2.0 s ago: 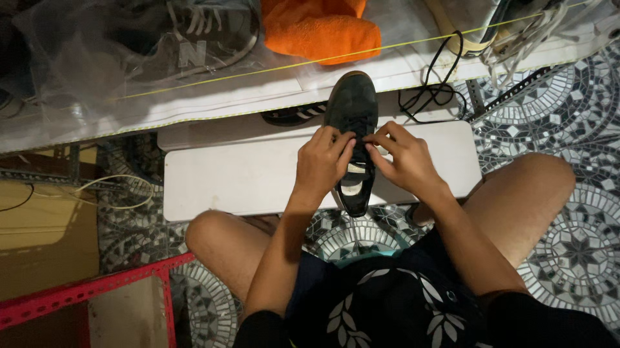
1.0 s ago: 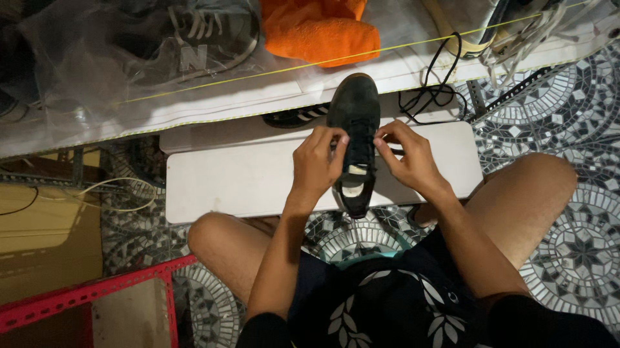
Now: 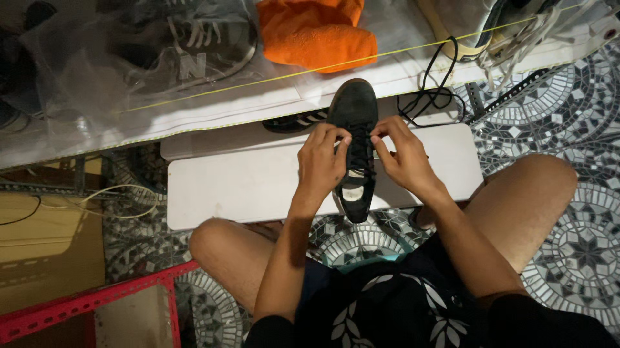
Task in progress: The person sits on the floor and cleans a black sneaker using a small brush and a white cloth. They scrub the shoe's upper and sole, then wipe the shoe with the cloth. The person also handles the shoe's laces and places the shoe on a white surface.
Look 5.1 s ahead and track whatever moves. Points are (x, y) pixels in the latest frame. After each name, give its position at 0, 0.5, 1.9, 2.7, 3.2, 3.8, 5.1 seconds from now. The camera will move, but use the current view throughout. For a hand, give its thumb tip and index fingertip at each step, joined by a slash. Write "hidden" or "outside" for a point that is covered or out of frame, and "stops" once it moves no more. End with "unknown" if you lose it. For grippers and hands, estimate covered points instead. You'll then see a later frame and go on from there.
left hand: (349, 138)/(346, 138) (357, 144)/(354, 140) (362, 153)/(364, 148) (353, 150)/(350, 149) (358, 155)/(353, 157) (344, 159)/(340, 160) (348, 164)/(345, 164)
right hand: (375, 136)/(374, 136) (368, 147)/(368, 142) (375, 153)/(374, 148) (373, 161)/(377, 156) (377, 154)/(376, 154) (380, 156)/(379, 155) (364, 168)/(364, 167)

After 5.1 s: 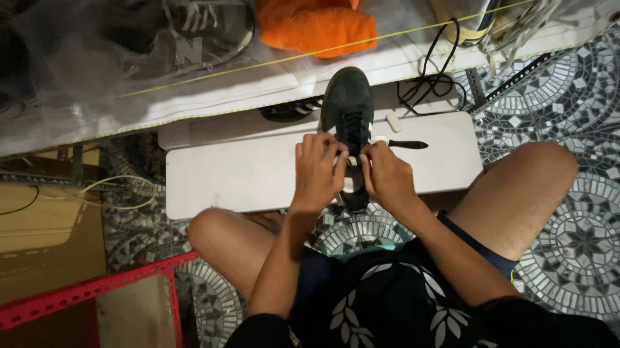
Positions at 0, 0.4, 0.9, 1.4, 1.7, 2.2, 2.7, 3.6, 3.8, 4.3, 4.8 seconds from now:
left hand: (345, 152)/(343, 152) (334, 155)/(331, 154) (345, 160)/(339, 158) (352, 164)/(344, 161) (350, 162)/(347, 162) (343, 162)/(342, 161) (348, 159)/(345, 161) (342, 159)/(342, 166) (339, 162)/(337, 170) (344, 164)/(334, 161) (344, 169)/(334, 147)
right hand: (363, 156)/(363, 156) (385, 152)/(386, 151) (368, 166)/(373, 162) (363, 165)/(363, 163) (364, 165)/(363, 163) (369, 166)/(370, 168) (367, 165)/(367, 168) (367, 162)/(366, 169) (374, 163)/(374, 171) (375, 167)/(372, 162) (364, 168)/(378, 165)

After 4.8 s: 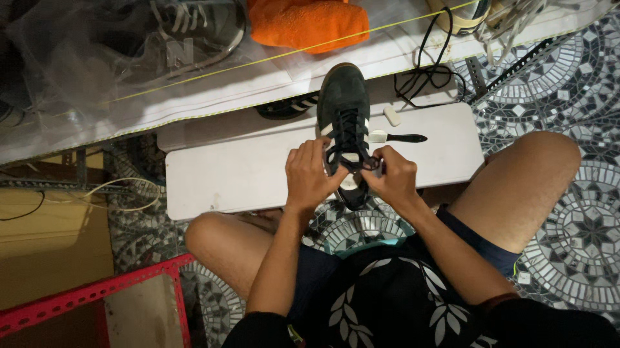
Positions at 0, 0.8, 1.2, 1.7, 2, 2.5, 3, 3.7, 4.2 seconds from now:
left hand: (341, 166)/(330, 143) (342, 168)/(326, 169) (338, 166)/(332, 164) (337, 165)/(329, 162) (340, 159)/(331, 160) (349, 186)/(348, 180) (356, 169)/(357, 161) (359, 170)/(354, 176) (360, 172)/(358, 174)
right hand: (362, 164)/(376, 161) (361, 175)/(360, 172) (338, 165)/(342, 176) (336, 179)/(340, 182) (346, 183)/(349, 185) (366, 172)/(377, 173) (361, 180)/(370, 174) (364, 183)/(370, 174) (363, 177)/(369, 172)

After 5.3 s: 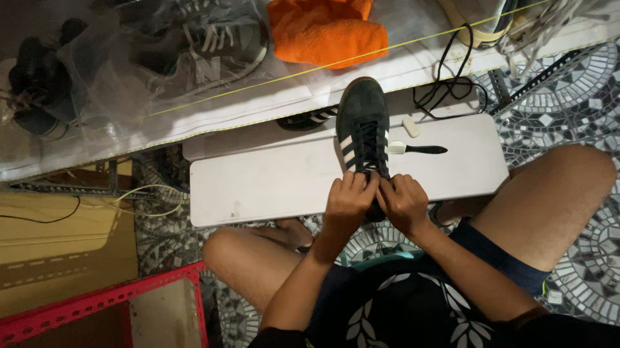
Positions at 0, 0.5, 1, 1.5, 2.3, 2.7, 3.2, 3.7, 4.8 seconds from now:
black sneaker with white stripes: (365, 146) (366, 147) (367, 145) (368, 143) (368, 145) (366, 145) (363, 147) (372, 177) (287, 165)
left hand: (368, 178)/(374, 177) (371, 177)/(370, 174) (372, 178)/(369, 178) (373, 178)/(372, 172) (361, 176)/(362, 170) (361, 165)/(355, 156) (356, 176)/(350, 165) (377, 199)/(361, 173) (284, 160)/(283, 165)
right hand: (377, 179)/(382, 182) (383, 176)/(391, 179) (383, 174)/(390, 170) (384, 177)/(380, 171) (378, 172)/(385, 178) (377, 177)/(383, 179) (372, 174)/(381, 181) (388, 194)/(399, 197) (322, 186)/(329, 152)

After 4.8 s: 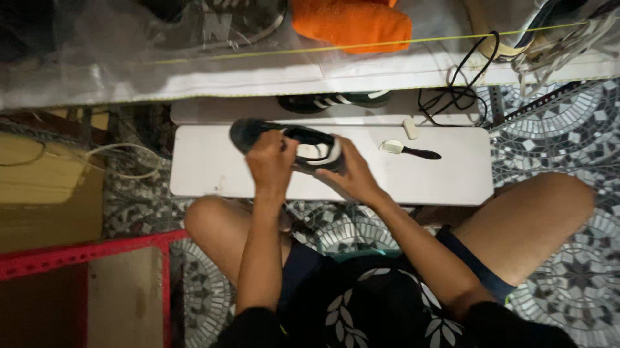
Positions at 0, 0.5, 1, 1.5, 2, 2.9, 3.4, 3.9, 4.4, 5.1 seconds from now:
black sneaker with white stripes: (287, 145) (245, 148) (243, 151) (247, 148) (246, 149) (245, 154) (235, 151) stops
dark insole with white logos: hidden hidden hidden hidden (342, 100) (338, 151) (343, 142) (307, 154) (301, 155) (358, 173)
left hand: (284, 139)/(281, 144) (244, 146)/(239, 152) (257, 143)/(251, 148) (254, 150)/(243, 151) (257, 149)/(248, 148) (262, 158)/(245, 157) (291, 134)/(290, 120) (254, 139)/(301, 126) (240, 132)/(279, 131) (296, 129)/(307, 128)
right hand: (318, 172)/(330, 139) (284, 174)/(287, 143) (380, 91)/(395, 86) (380, 99)/(382, 93) (371, 104)/(370, 115) (325, 170)/(333, 136) (341, 157)/(349, 140) (351, 203)/(356, 201) (344, 197)/(337, 174) (360, 193)/(369, 158)

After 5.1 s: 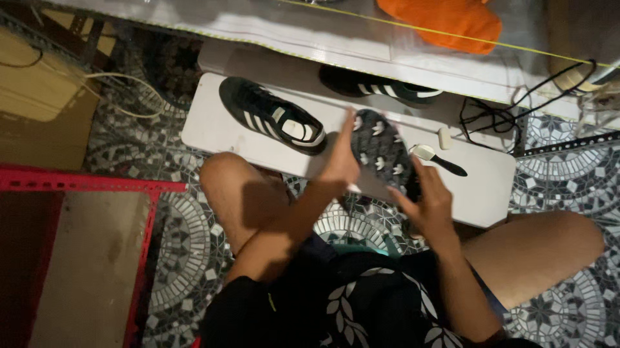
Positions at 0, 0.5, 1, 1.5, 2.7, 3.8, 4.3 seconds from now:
black sneaker with white stripes: (271, 116) (271, 116) (328, 129) (356, 144) (357, 142) (362, 146) (362, 146)
dark insole with white logos: (396, 169) (414, 168) (451, 180) (455, 196) (424, 175) (496, 182) (458, 150)
left hand: (349, 108)/(351, 109) (276, 118)/(268, 113) (327, 129)/(319, 131) (366, 146)/(356, 137) (368, 141)/(359, 145) (371, 145)/(370, 141) (368, 147)/(368, 142)
right hand: (390, 190)/(412, 157) (411, 186)/(431, 162) (445, 190)/(452, 173) (431, 195)/(440, 184) (398, 172)/(402, 170) (442, 160)/(450, 150) (404, 143)/(413, 137)

